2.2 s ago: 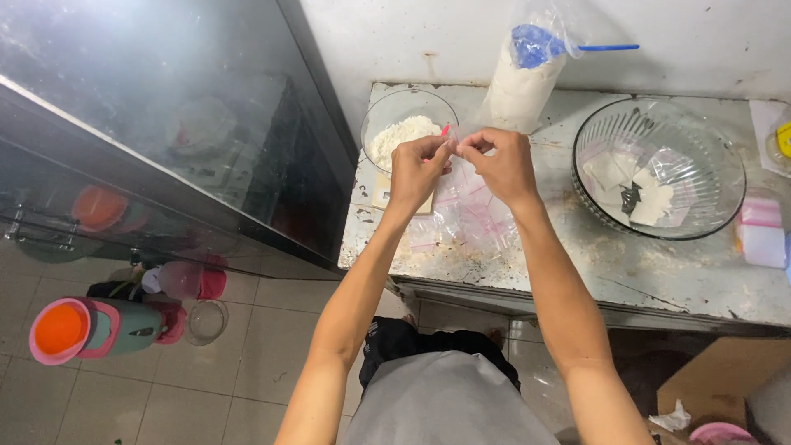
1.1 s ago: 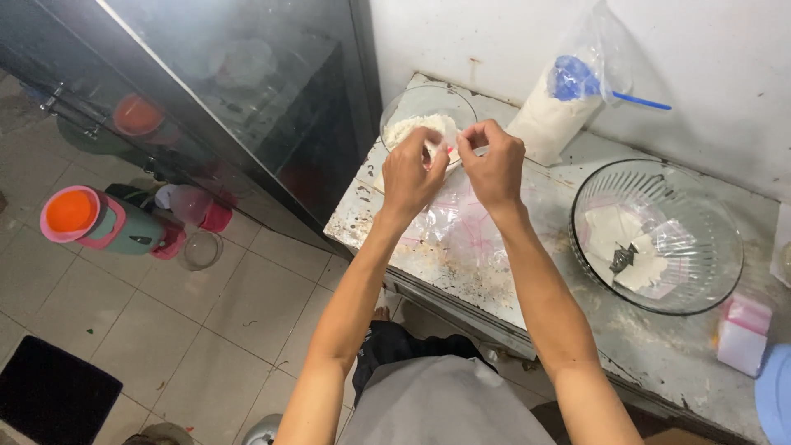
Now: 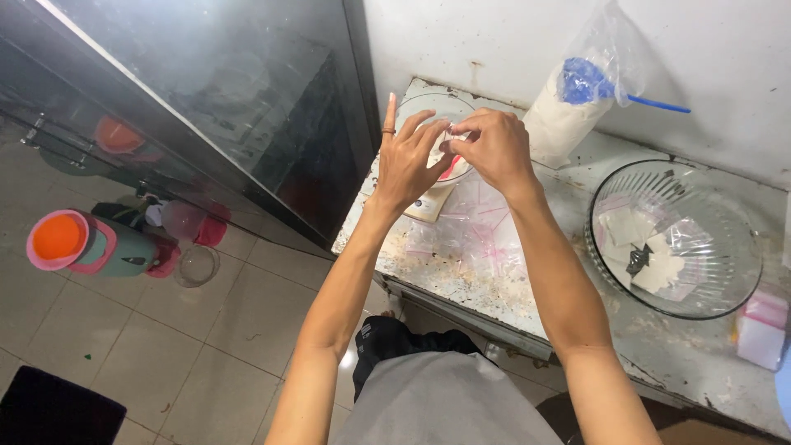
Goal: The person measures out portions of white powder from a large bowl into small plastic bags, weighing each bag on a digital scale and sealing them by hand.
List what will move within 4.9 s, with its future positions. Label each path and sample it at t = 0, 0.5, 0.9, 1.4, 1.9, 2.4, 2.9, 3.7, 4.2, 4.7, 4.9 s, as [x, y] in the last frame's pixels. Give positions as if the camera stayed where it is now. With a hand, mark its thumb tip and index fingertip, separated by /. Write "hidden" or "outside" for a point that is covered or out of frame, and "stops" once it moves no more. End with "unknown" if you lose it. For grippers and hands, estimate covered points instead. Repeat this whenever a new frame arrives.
small clear zip bag: [442, 140] [430, 130] [405, 142] [393, 149] [374, 141] [366, 139] [364, 143] [431, 127] [427, 126] [390, 109] [380, 110]
small red plastic spoon: [451, 164] [451, 164] [450, 163] [445, 152] [418, 150] [429, 136] [416, 140] [485, 101] [444, 112] [438, 132] [429, 138]
left hand: [451, 148]/[450, 122] [441, 134]/[430, 116] [422, 146]/[408, 127] [411, 152]/[397, 135] [389, 146]/[376, 129] [379, 143]/[366, 125] [378, 148]/[365, 130] [447, 130]/[433, 107] [446, 129]/[431, 105] [406, 114]/[390, 94] [395, 118]/[380, 97]
right hand: [451, 144]/[450, 129] [476, 116]/[469, 107] [477, 139]/[477, 143] [479, 144]/[482, 143] [441, 146]/[437, 147] [443, 134]/[440, 133] [436, 136]/[432, 137] [518, 94]/[514, 98] [463, 113]/[451, 106] [458, 127]/[448, 131] [447, 133]/[440, 136]

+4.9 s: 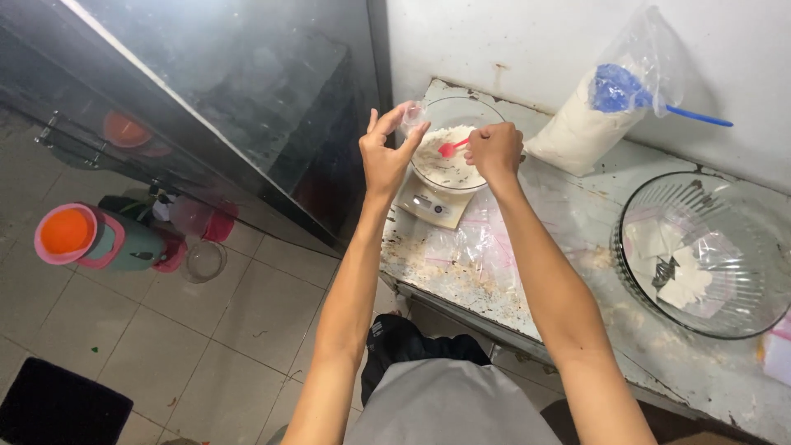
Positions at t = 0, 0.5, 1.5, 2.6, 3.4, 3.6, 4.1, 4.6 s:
small clear zip bag: [413, 117] [412, 120] [459, 142] [461, 135] [532, 160] [549, 162] [563, 171] [595, 187]
small red plastic spoon: [459, 145] [447, 146] [485, 117] [489, 156] stops
left hand: [429, 126]/[413, 103] [428, 129]/[411, 106] [479, 143]/[463, 120] [475, 144]/[460, 120] [528, 144]/[528, 135] [544, 142]/[548, 142] [557, 155]/[559, 154] [594, 182]/[592, 173]
right hand: [477, 140]/[468, 142] [462, 140]/[458, 142] [515, 118]/[505, 115] [494, 138]/[512, 117] [553, 144]/[549, 149] [570, 151]/[583, 134] [579, 165]/[580, 164] [614, 176]/[612, 183]

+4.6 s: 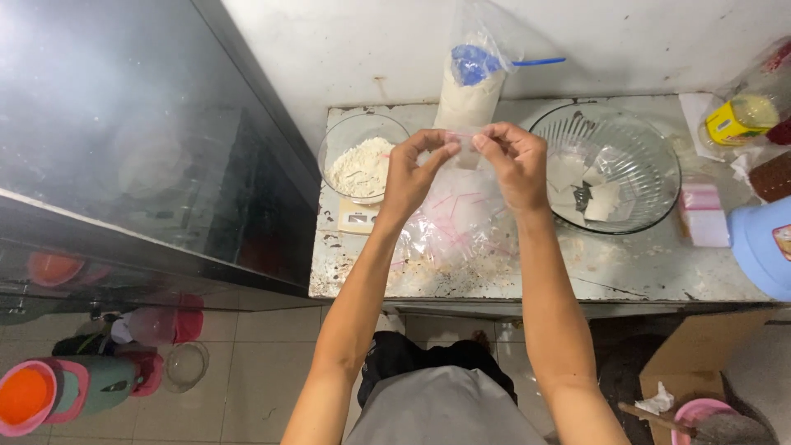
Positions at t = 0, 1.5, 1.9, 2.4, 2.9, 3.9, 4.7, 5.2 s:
small clear zip bag: [465, 150] [471, 142] [424, 159] [445, 165] [482, 161] [483, 157] [528, 151] [555, 159]
left hand: [461, 146]/[458, 140] [474, 153]/[479, 149] [447, 172]/[441, 151] [455, 179]/[451, 169] [480, 166]/[479, 155] [466, 153]/[476, 165] [513, 166]/[517, 157] [541, 163]/[545, 159]
right hand: [474, 136]/[476, 142] [488, 154]/[491, 152] [441, 170]/[444, 177] [472, 176]/[468, 189] [508, 172]/[504, 176] [499, 144]/[498, 141] [533, 160]/[545, 139] [565, 156]/[567, 143]

